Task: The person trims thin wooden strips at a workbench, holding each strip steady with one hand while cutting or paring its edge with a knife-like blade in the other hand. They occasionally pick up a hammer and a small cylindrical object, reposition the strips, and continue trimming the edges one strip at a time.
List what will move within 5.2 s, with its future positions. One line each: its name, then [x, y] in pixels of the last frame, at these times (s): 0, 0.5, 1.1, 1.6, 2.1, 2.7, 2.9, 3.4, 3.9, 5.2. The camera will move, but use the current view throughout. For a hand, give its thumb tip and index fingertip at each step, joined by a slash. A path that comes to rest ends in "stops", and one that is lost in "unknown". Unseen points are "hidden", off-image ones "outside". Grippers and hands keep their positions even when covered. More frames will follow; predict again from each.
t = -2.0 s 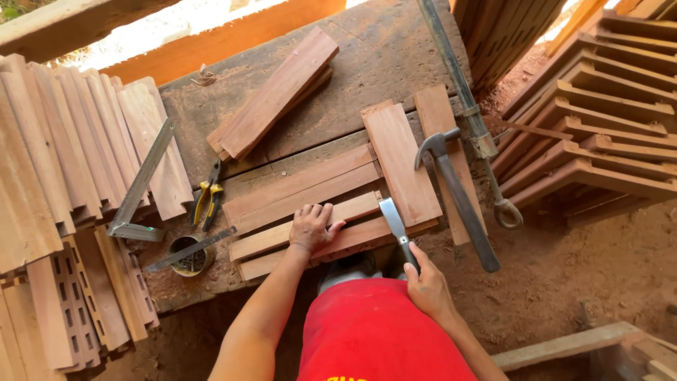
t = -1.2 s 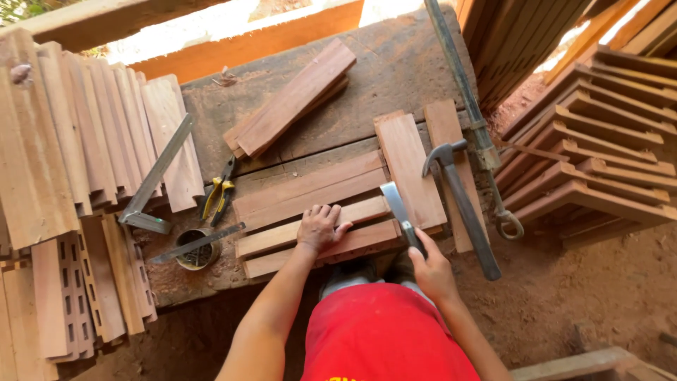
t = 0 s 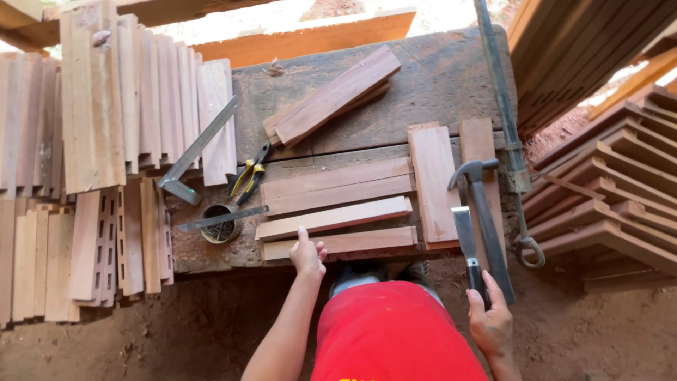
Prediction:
chisel with black handle: [471, 259] [470, 268] [478, 272] [482, 279] [504, 288] [479, 276] [472, 281] [466, 269] [438, 246] [413, 223]
thin wooden strip: [338, 196] [340, 193] [342, 197] [348, 194] [344, 191] [344, 183] [352, 176] [358, 207] [333, 204] [324, 199]
left hand: [297, 228]/[309, 237] [344, 204]/[336, 183] [341, 204]/[340, 187] [336, 202]/[335, 194] [331, 196]/[331, 189] [343, 191]/[338, 180] [342, 184]/[345, 172] [343, 207]/[346, 211] [340, 219]/[339, 195] [349, 211]/[335, 194]
right hand: [473, 293]/[483, 275] [471, 303]/[483, 285] [476, 307]/[488, 290] [477, 314]/[491, 298] [496, 321]/[514, 307] [470, 310]/[489, 296] [458, 313]/[475, 301] [455, 304]/[471, 290] [438, 282]/[450, 261] [413, 249]/[421, 234]

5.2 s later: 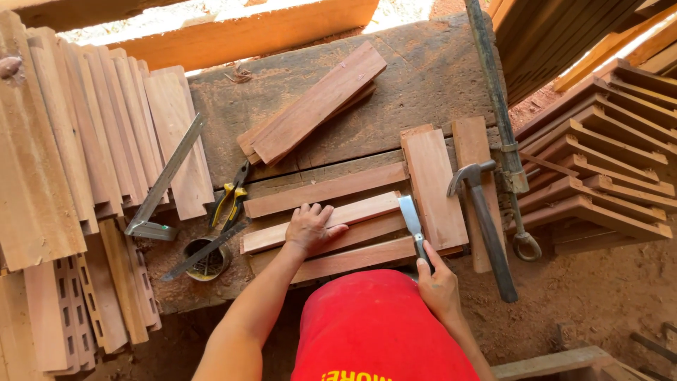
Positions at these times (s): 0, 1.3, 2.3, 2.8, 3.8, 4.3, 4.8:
chisel with black handle: [418, 236] [488, 243] [473, 232] [491, 227] [499, 255] [456, 252] [387, 193]
thin wooden strip: [320, 222] [316, 174] [374, 245] [387, 249] [328, 222] [324, 217] [324, 217]
left hand: [346, 226]/[328, 209] [342, 188]/[337, 182] [342, 222]/[352, 229] [381, 271]/[376, 264] [351, 225]/[342, 197] [365, 227]/[360, 202] [411, 195]/[403, 183]
right hand: [422, 266]/[426, 246] [473, 277]/[472, 271] [447, 277]/[466, 248] [457, 267]/[481, 242] [481, 289]/[491, 269] [452, 294]/[455, 264] [481, 247]/[502, 230]

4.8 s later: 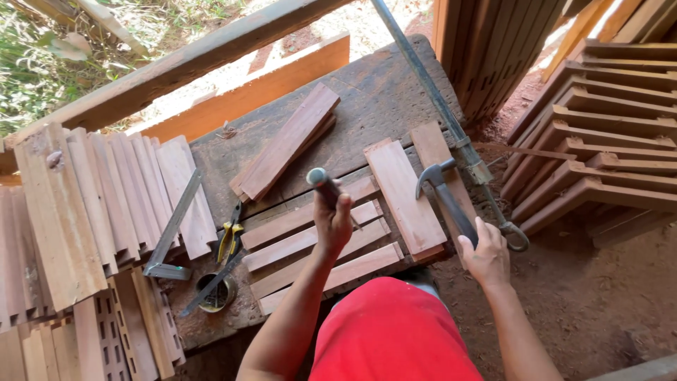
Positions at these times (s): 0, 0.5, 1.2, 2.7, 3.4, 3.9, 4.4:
chisel with black handle: [330, 195] [377, 187] [382, 193] [385, 192] [382, 196] [380, 198] [395, 201]
claw hammer: [459, 217] [458, 219] [476, 233] [462, 237] [435, 241] [463, 232] [470, 222]
left hand: [350, 192]/[343, 184] [389, 198]/[394, 187] [389, 203]/[394, 192] [391, 205]/[394, 197] [387, 211]/[390, 200] [387, 209]/[391, 200] [401, 215]/[399, 197]
right hand: [460, 238]/[478, 217] [455, 242]/[465, 220] [461, 243]/[473, 222] [457, 267]/[471, 226] [437, 266]/[440, 243] [452, 244]/[465, 228] [390, 201]/[396, 182]

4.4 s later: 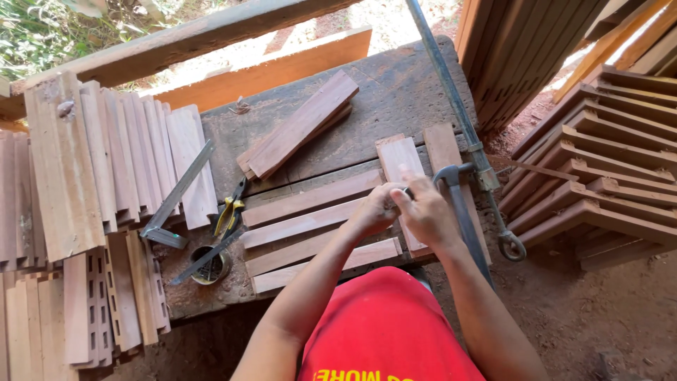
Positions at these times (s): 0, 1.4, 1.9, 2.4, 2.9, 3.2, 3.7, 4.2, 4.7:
chisel with black handle: [402, 195] [399, 240] [392, 221] [417, 228] [424, 247] [428, 247] [409, 242] [404, 237] [400, 231]
left hand: [405, 209]/[406, 192] [331, 222]/[325, 206] [329, 225]/[326, 208] [328, 220]/[324, 203] [333, 219]/[328, 209] [332, 217]/[330, 209] [333, 226]/[323, 205] [333, 226]/[327, 208] [334, 226]/[328, 208]
right hand: [399, 193]/[406, 176] [403, 270]/[406, 245] [393, 250]/[395, 226] [413, 261]/[421, 236] [425, 283]/[435, 259] [429, 283]/[440, 259] [411, 274]/[417, 250] [405, 267]/[409, 245] [401, 256]/[405, 236]

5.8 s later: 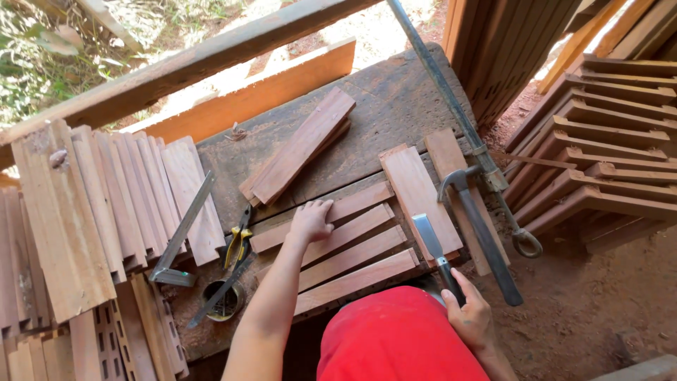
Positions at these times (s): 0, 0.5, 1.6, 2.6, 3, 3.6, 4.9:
chisel with black handle: [440, 259] [450, 256] [449, 253] [452, 257] [449, 252] [455, 239] [461, 249]
thin wooden strip: [322, 216] [322, 223] [355, 265] [350, 275] [314, 207] [357, 228] [316, 219]
left hand: [328, 224]/[329, 202] [323, 238]/[323, 213] [340, 272]/[358, 266] [337, 262]/[359, 267] [306, 207]/[308, 194] [325, 223]/[338, 221] [307, 225]/[308, 226]
right hand: [446, 296]/[454, 272] [453, 292]/[464, 268] [454, 289]/[463, 268] [456, 293]/[466, 270] [454, 287]/[463, 265] [456, 279]/[457, 258] [465, 286]/[465, 269]

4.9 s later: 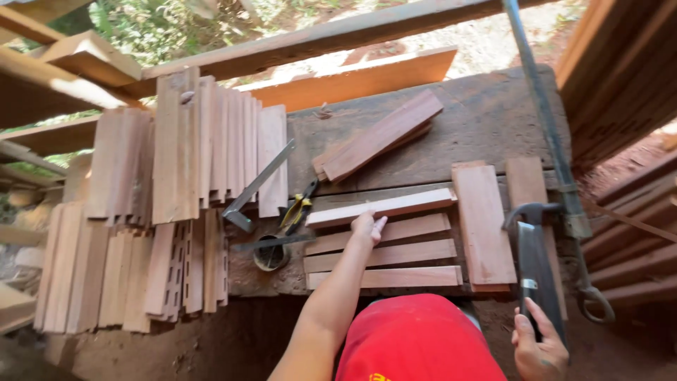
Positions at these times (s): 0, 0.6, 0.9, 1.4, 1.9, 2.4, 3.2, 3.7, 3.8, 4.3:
chisel with black handle: [529, 284] [524, 275] [462, 269] [422, 158] [454, 166] [460, 176] [464, 171] [461, 183] [458, 181] [445, 169]
claw hammer: [548, 270] [548, 270] [548, 270] [557, 258] [553, 286] [569, 272] [556, 271] [569, 249] [552, 240] [547, 268]
left hand: [371, 211]/[371, 212] [431, 244]/[433, 230] [477, 289]/[499, 271] [463, 211]/[474, 198] [464, 181]/[469, 175] [466, 187]/[472, 182] [473, 186]/[477, 180] [467, 196]/[471, 191] [468, 192]/[471, 188] [464, 179]/[470, 173]
right hand: [521, 323]/[527, 305] [513, 319]/[520, 295] [479, 328]/[493, 293] [520, 283]/[533, 262] [534, 295]/[535, 289] [548, 288]/[553, 268] [540, 285]/[548, 260] [547, 268]/[563, 236] [532, 259]/[551, 228] [531, 282]/[548, 267]

